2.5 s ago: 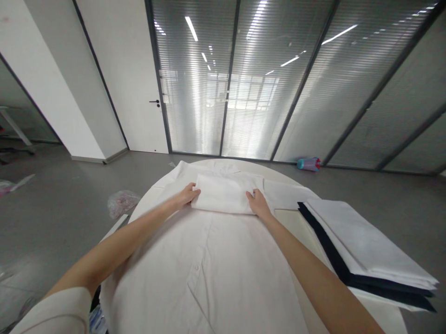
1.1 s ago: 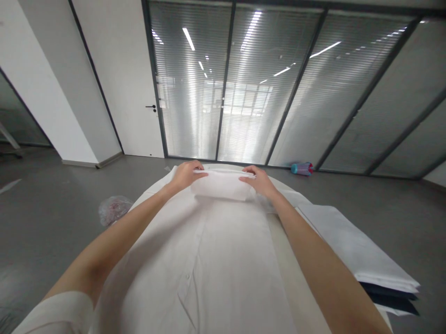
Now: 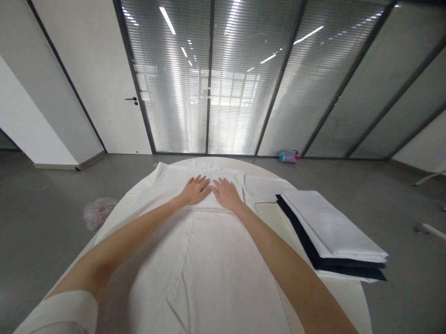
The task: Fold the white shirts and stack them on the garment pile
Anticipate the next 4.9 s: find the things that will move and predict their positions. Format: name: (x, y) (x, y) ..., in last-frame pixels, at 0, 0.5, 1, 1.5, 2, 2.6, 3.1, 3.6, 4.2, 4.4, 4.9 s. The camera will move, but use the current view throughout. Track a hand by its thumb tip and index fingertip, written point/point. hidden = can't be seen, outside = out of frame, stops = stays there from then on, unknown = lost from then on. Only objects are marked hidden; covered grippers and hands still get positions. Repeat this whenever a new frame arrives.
folded white shirt: (212, 197) (212, 197) (212, 195) (213, 195) (279, 182) (339, 221) (334, 222) stops
white long-sleeved button shirt: (192, 249) (192, 249) (192, 249) (192, 249) (192, 249) (192, 249) (192, 249) (192, 249) (192, 249) (192, 249) (200, 237)
left hand: (209, 188)/(210, 181) (196, 190)/(187, 182) unknown
right hand: (213, 188)/(215, 182) (229, 189)/(239, 183) (226, 185)/(229, 180) (222, 186)/(227, 184) (292, 170)/(301, 183) (354, 207)/(357, 205) (319, 213)/(327, 201) (247, 191)/(251, 181) (236, 183)/(239, 176) (233, 183)/(237, 176) (225, 191)/(227, 185)

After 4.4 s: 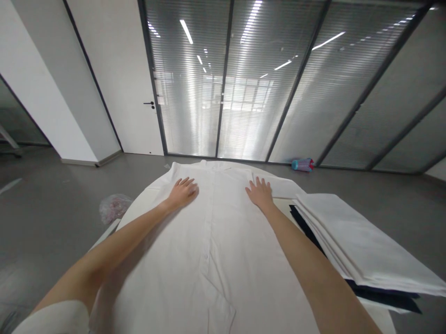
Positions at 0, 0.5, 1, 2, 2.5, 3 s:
left hand: (197, 193)/(198, 188) (206, 331)/(220, 325) (203, 283)/(213, 267) (184, 184)/(182, 178) stops
right hand: (245, 189)/(248, 182) (235, 197)/(237, 190) (235, 198)/(237, 191) (234, 198)/(238, 190) (283, 187)/(292, 186) (278, 181)/(281, 181)

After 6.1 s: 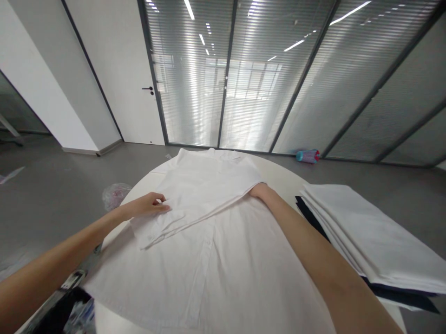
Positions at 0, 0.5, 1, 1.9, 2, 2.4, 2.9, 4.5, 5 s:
left hand: (170, 210)/(165, 208) (164, 220)/(165, 208) (159, 205)/(160, 199) (175, 229)/(176, 217) (179, 236)/(182, 225) (171, 182)/(167, 183) (180, 236)/(181, 233) (192, 199)/(190, 196) (163, 215)/(168, 199)
right hand: (241, 188)/(240, 184) (250, 192)/(250, 186) (248, 191)/(250, 186) (248, 191)/(250, 187) (248, 191)/(250, 187) (247, 189)/(248, 187) (250, 193)/(250, 187) unknown

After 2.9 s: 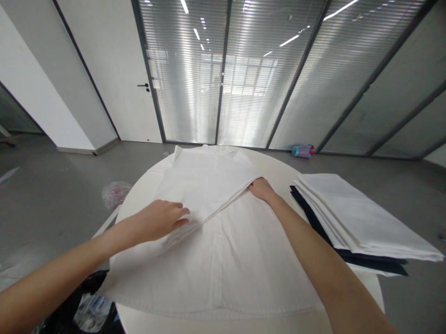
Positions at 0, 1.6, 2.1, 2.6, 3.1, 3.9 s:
white long-sleeved button shirt: (217, 221) (216, 207) (217, 210) stops
left hand: (186, 222)/(186, 220) (194, 190)/(192, 188) (168, 205)/(172, 191) (168, 206)/(169, 199) (179, 217)/(186, 203) (181, 235)/(189, 212)

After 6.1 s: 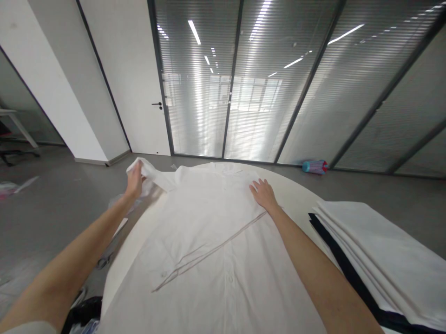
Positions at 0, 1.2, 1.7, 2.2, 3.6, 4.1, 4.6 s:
white long-sleeved button shirt: (223, 241) (227, 253) (226, 247) (227, 248) (225, 245) stops
left hand: (148, 166)/(152, 160) (190, 206)/(194, 201) unknown
right hand: (251, 186)/(254, 182) (280, 230)/(282, 231) (290, 238)/(290, 237) (288, 246)/(290, 244) (293, 247)/(286, 239) (295, 246)/(290, 240) (296, 250)/(288, 242)

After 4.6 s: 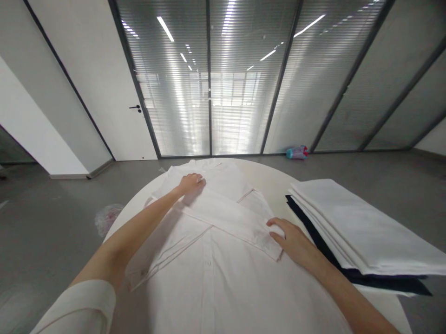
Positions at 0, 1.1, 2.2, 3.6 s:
left hand: (203, 181)/(201, 179) (178, 178)/(178, 174) (182, 177)/(177, 169) (202, 182)/(202, 182)
right hand: (273, 231)/(267, 226) (277, 226)/(273, 227) (277, 228)/(277, 228) (281, 227)/(278, 229)

